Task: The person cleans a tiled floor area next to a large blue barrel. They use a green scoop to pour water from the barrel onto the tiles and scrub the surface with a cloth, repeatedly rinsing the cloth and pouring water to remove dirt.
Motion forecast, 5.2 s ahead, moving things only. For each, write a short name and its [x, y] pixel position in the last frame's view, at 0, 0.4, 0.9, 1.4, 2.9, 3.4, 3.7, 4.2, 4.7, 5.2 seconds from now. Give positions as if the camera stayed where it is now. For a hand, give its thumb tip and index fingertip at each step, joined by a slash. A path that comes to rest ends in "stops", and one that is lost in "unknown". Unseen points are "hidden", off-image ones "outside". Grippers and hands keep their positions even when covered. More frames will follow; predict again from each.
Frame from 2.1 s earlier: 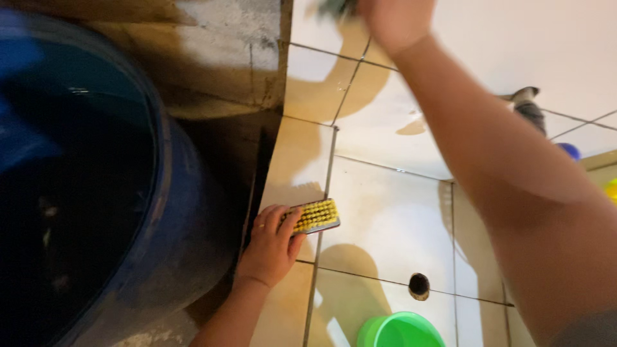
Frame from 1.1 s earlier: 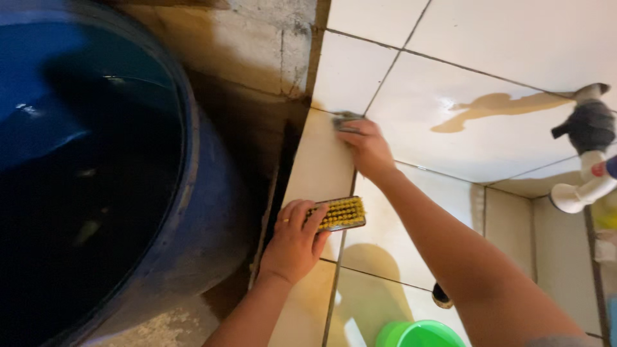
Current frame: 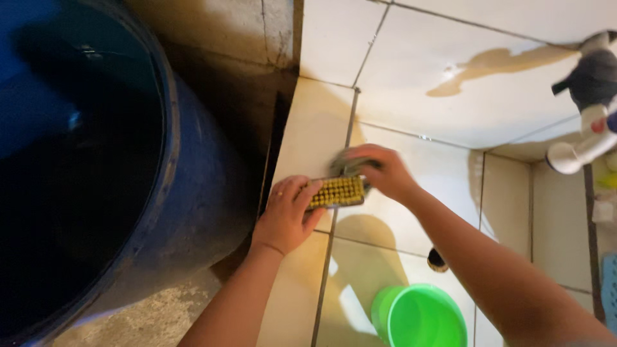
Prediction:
gray-green cloth: [351, 166] [426, 324] [391, 320] [353, 192] [309, 235] stops
scrub brush with yellow bristles: [334, 193] [334, 202] [338, 206] [331, 219] outside outside outside outside outside outside
left hand: [320, 212]/[319, 183] [317, 210]/[317, 183] [319, 212]/[315, 183] [324, 221]/[316, 193] outside outside outside outside outside outside
right hand: [367, 171]/[353, 159] [439, 305]/[420, 298] [383, 339]/[378, 316] [370, 199]/[361, 180] outside outside outside outside outside outside

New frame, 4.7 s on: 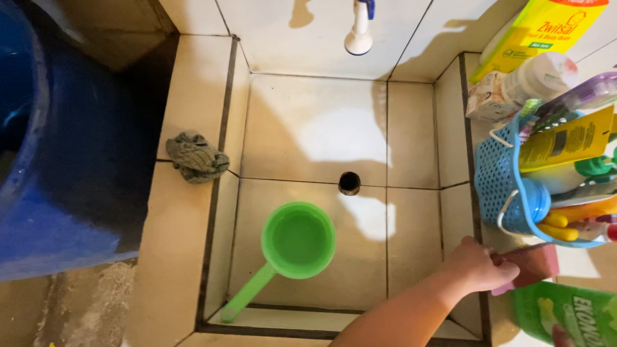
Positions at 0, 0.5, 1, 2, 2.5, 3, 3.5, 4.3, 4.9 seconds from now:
gray-green cloth: [197, 158] [197, 158] [197, 158] [320, 181] [305, 169] [202, 155] [234, 83] [194, 93] [211, 45]
scrub brush with yellow bristles: [523, 267] [547, 265] [507, 260] hidden hidden hidden hidden hidden hidden
green plastic water scoop: [298, 240] [298, 240] [298, 240] [298, 190] [279, 162] stops
left hand: [513, 269]/[494, 262] [531, 271]/[506, 251] [357, 208]/[359, 203] [294, 228]/[283, 230] [199, 158]/[203, 152] [169, 137]/[169, 127] [172, 134]/[177, 132] [156, 131]/[166, 125] [188, 133]/[173, 124]
right hand: [523, 279]/[548, 271] [452, 257]/[461, 250] [368, 264]/[368, 262] [321, 180]/[325, 167] [291, 180]/[294, 168] [196, 178]/[189, 145] [227, 91]/[242, 68] [175, 117]/[173, 90] [189, 60]/[190, 40]

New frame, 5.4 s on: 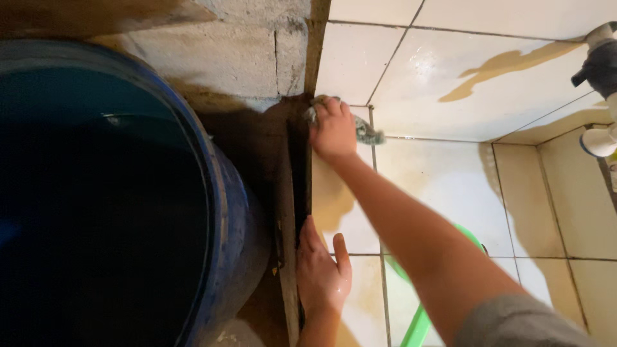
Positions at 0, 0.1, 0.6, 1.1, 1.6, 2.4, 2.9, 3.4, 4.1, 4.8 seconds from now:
gray-green cloth: [339, 120] [342, 117] [343, 103] [342, 111] [407, 247] [428, 262] [365, 148] [373, 234] [379, 120] [431, 243]
left hand: [337, 235]/[307, 218] [337, 235]/[307, 218] [333, 231]/[304, 215] [336, 230]/[305, 214] [333, 234]/[311, 216] [338, 237]/[322, 213] [344, 221]/[333, 197] [344, 218]/[332, 194] [347, 217]/[334, 197] [369, 226]/[353, 193]
right hand: [320, 122]/[322, 107] [324, 121]/[324, 106] [330, 101]/[336, 91] [321, 109]/[333, 96] [401, 260]/[401, 242] [421, 244]/[415, 239] [365, 152]/[383, 133] [369, 240]/[390, 215] [375, 108]/[379, 119] [432, 246]/[427, 224]

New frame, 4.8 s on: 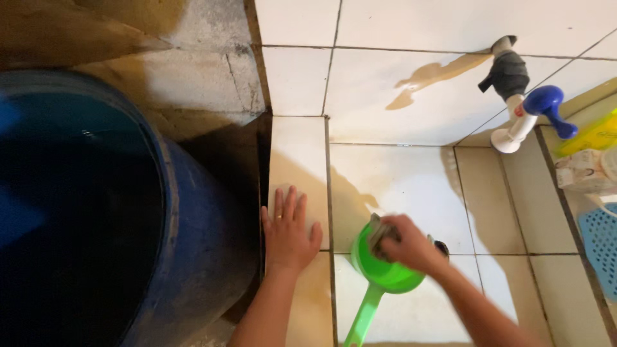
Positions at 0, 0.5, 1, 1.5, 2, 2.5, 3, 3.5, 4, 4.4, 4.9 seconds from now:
gray-green cloth: [382, 237] [376, 263] [335, 98] [332, 98] [338, 21] [332, 104] [408, 132] [336, 119] [390, 147] [339, 135] [347, 145]
left hand: [316, 221]/[301, 191] [324, 207]/[310, 180] [326, 202]/[310, 174] [326, 200]/[309, 174] [324, 202]/[307, 175] [324, 202]/[307, 175] [325, 199]/[309, 172] [326, 199]/[310, 173] stops
right hand: [381, 239]/[380, 220] [369, 261]/[361, 250] [336, 110]/[325, 99] [333, 100]/[328, 89] [355, 19]/[348, 7] [335, 117]/[323, 105] [421, 120]/[430, 117] [339, 118]/[347, 116] [402, 128]/[406, 127] [338, 122]/[339, 119] [337, 149]/[339, 145]

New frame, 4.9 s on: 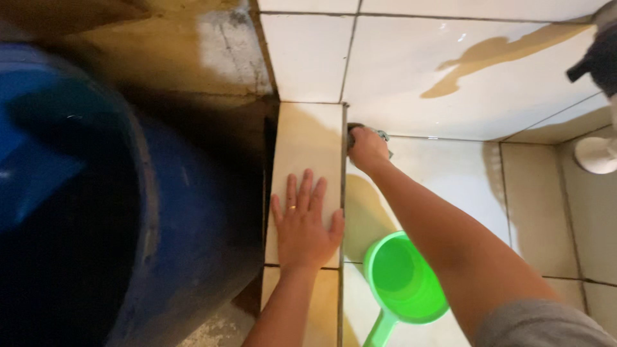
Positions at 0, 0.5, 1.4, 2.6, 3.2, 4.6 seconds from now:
gray-green cloth: [366, 139] [446, 153] [421, 237] [337, 104] [336, 104] [341, 105]
right hand: [354, 143]/[356, 138] [418, 153]/[422, 144] [446, 240]/[423, 229] [350, 71]/[343, 86] [351, 70]/[341, 85] [349, 91]/[356, 82]

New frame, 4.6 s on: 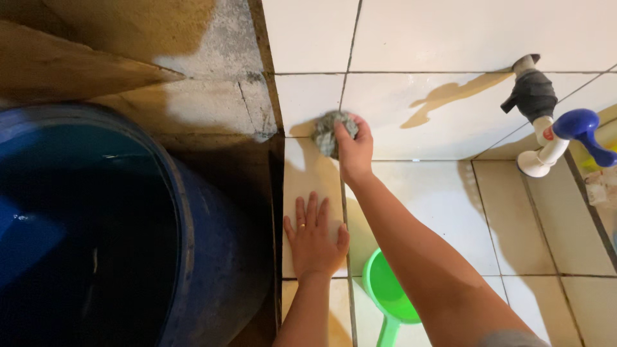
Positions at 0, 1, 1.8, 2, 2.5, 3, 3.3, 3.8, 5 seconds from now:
gray-green cloth: [333, 133] [326, 126] [452, 71] [394, 48] [381, 70] [398, 275] [385, 270] [400, 148] [433, 144]
right hand: [338, 121]/[343, 114] [338, 110]/[340, 112] [450, 75]/[475, 66] [368, 60]/[402, 30] [374, 92]/[365, 74] [390, 262]/[383, 254] [383, 289]/[380, 267] [408, 167]/[392, 141] [433, 153]/[441, 128]

